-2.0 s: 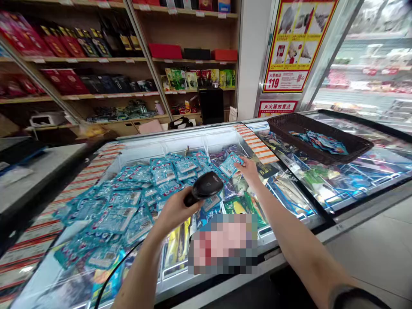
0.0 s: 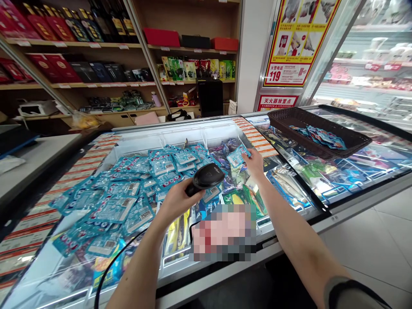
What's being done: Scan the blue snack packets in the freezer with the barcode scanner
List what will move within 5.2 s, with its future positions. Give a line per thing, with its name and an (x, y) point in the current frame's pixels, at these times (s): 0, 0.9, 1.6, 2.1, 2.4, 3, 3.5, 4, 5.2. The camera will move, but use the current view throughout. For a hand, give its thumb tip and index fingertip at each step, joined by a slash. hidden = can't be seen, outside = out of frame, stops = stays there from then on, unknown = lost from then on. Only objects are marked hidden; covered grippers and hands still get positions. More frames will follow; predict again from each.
black barcode scanner: (206, 178) (203, 165) (202, 166) (205, 167) (206, 169) (210, 171) (210, 171) (211, 172) (202, 170)
blue snack packet: (238, 156) (262, 153) stops
blue snack packet: hidden (210, 184) (220, 177) (237, 155) (239, 154) (238, 151) (238, 152) (236, 154) (223, 167)
left hand: (204, 192)/(201, 190) (203, 177)/(200, 174) (202, 179)/(198, 177) (204, 182)/(200, 180) (205, 182)/(201, 179) (207, 184)/(202, 183) (208, 184)/(203, 184) (208, 185)/(203, 183) (200, 182)/(195, 180)
right hand: (243, 154)/(243, 152) (236, 161)/(233, 160) (220, 179)/(225, 171) (241, 156)/(244, 156) (244, 155)/(244, 155) (244, 154)/(246, 155) (243, 154)/(245, 156) (242, 155)/(246, 158) (242, 159)/(248, 150)

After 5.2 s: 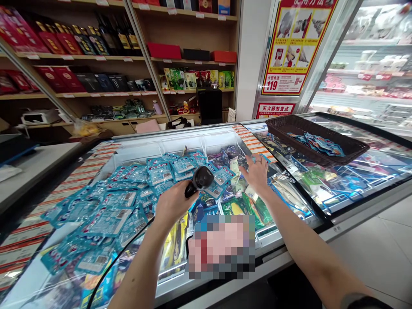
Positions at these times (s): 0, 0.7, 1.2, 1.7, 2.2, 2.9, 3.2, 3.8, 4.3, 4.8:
black barcode scanner: (201, 179) (194, 177) (199, 180) (194, 183) (196, 189) (193, 193) stops
blue snack packet: (259, 160) (212, 180) stops
left hand: (198, 192)/(193, 190) (194, 189)/(189, 180) (198, 195)/(195, 182) (193, 200)/(188, 189) (196, 207)/(193, 191) (169, 178)/(174, 188) (131, 160)/(154, 185) (141, 164)/(156, 187) (138, 164)/(156, 187) (150, 164)/(168, 177)
right hand: (241, 167)/(247, 157) (213, 193)/(210, 173) (232, 170)/(225, 174) (234, 169)/(225, 174) (240, 166)/(226, 175) (246, 158)/(233, 173) (250, 143)/(242, 166) (238, 148)/(235, 168) (240, 146)/(237, 167) (248, 150)/(235, 169)

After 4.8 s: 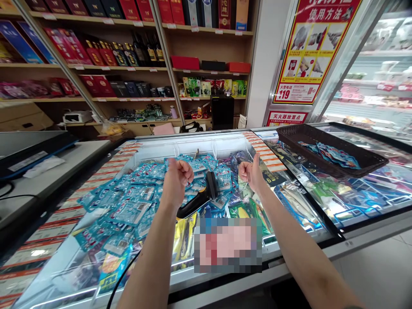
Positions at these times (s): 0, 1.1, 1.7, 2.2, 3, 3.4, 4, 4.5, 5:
black barcode scanner: (207, 191) (208, 180) (211, 182) (213, 182) (197, 176) (201, 177) (206, 176) (213, 181) (213, 182)
blue snack packet: (223, 179) (235, 166) (232, 167) (233, 166) (268, 166) stops
blue snack packet: hidden hidden hidden hidden (225, 183) (225, 183) (232, 177) (238, 165) (237, 165)
left hand: (175, 161)/(187, 174) (210, 194)/(205, 198) (214, 194)/(209, 198) (216, 194)/(209, 198) (201, 188)/(195, 189) (203, 190)/(197, 190) (208, 188)/(203, 188) (213, 194)/(207, 197) (215, 195)/(208, 196)
right hand: (259, 155)/(246, 172) (240, 166)/(241, 168) (238, 167)/(239, 169) (238, 167)/(239, 170) (271, 165)/(283, 163) (224, 189)/(236, 182) (234, 181)/(238, 168) (245, 165)/(245, 160) (245, 165)/(246, 160)

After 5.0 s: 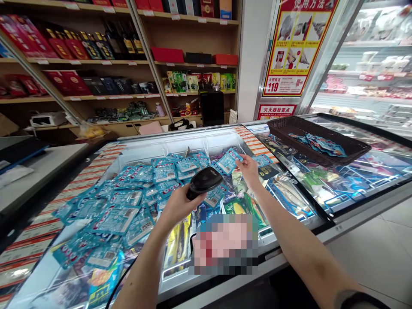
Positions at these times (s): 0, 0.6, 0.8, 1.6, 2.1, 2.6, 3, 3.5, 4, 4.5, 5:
black barcode scanner: (204, 182) (204, 182) (204, 182) (194, 178) (193, 179) (194, 179) (195, 180) (201, 183) (202, 183) (202, 183) (191, 177)
blue snack packet: (229, 161) (228, 163) (228, 162) (260, 160) (261, 161) (261, 161) (261, 161) (261, 161) (261, 161) (261, 161) hidden
blue snack packet: (214, 197) (214, 197) (214, 197) (214, 197) (211, 194) (221, 180) (228, 166) (227, 165) (226, 166) (225, 166) (257, 157)
left hand: (206, 195)/(200, 197) (206, 194)/(200, 197) (206, 195)/(200, 197) (197, 191)/(192, 192) (195, 191)/(191, 190) (196, 191)/(191, 191) (197, 193)/(192, 194) (203, 196)/(198, 197) (203, 197)/(197, 199) (203, 196)/(196, 200) (194, 191)/(189, 193)
right hand: (237, 161)/(237, 156) (236, 162)/(237, 157) (236, 162)/(236, 157) (270, 159)/(274, 154) (215, 197)/(220, 183) (225, 187)/(228, 173) (235, 163)/(237, 163) (236, 162)/(236, 162) (235, 163)/(235, 162) (234, 163)/(235, 162) (265, 153)/(266, 154)

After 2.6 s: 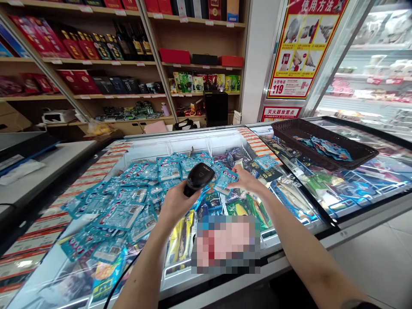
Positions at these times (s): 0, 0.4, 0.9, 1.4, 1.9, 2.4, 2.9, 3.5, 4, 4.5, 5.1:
black barcode scanner: (198, 178) (200, 179) (205, 182) (206, 182) (206, 182) (196, 176) (195, 177) (197, 178) (198, 179) (200, 179) (205, 182)
blue snack packet: (225, 180) (233, 166) (232, 165) (231, 166) (230, 166) (262, 158) (262, 161) stops
blue snack packet: (219, 168) (219, 168) (219, 168) (219, 168) (219, 168) (219, 168) (219, 168) (222, 172) (227, 168) (233, 161) (233, 162)
left hand: (200, 190)/(195, 190) (202, 192)/(196, 193) (207, 195)/(202, 196) (208, 196)/(201, 198) (207, 196)/(200, 199) (199, 190)/(194, 192) (198, 190)/(193, 191) (200, 191)/(195, 193) (200, 191)/(196, 193) (203, 194)/(197, 198) (207, 195)/(201, 197)
right hand: (228, 188)/(232, 174) (239, 164)/(241, 164) (240, 163)/(240, 163) (239, 163)/(239, 163) (239, 163)/(239, 163) (269, 155)/(270, 156) (259, 158)/(260, 152) (228, 172)/(232, 165) (230, 169)/(236, 165) (241, 162)/(242, 162) (241, 162)/(242, 163)

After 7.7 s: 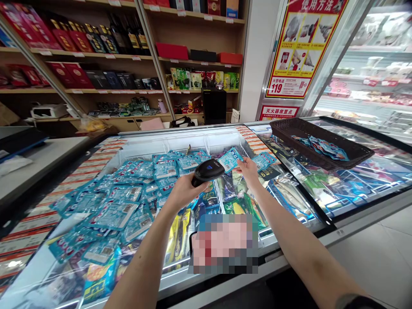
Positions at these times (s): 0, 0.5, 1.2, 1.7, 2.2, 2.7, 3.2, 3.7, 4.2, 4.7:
black barcode scanner: (207, 172) (198, 169) (184, 164) (185, 166) (191, 169) (197, 173) (202, 175) (203, 175) (200, 173) (199, 172)
blue snack packet: (230, 159) (241, 154) (255, 158) (255, 158) (255, 158) (255, 158) (255, 158) (255, 158) hidden hidden
blue snack packet: hidden hidden (206, 164) (208, 164) (220, 163) (233, 162) (234, 161) (233, 162) (256, 153) (260, 158)
left hand: (209, 184)/(204, 188) (201, 182)/(196, 185) (187, 176)/(186, 180) (189, 179)/(186, 181) (194, 183)/(189, 185) (199, 186)/(195, 188) (204, 188)/(198, 190) (206, 189)/(200, 191) (202, 186)/(197, 187) (202, 185)/(196, 188)
right hand: (238, 160)/(238, 161) (249, 155)/(249, 155) (214, 165)/(212, 153) (213, 164)/(210, 158) (218, 170)/(228, 158) (242, 160)/(245, 158) (242, 160)/(245, 159) (242, 161)/(245, 159) (263, 154)/(265, 151) (238, 166)/(236, 155)

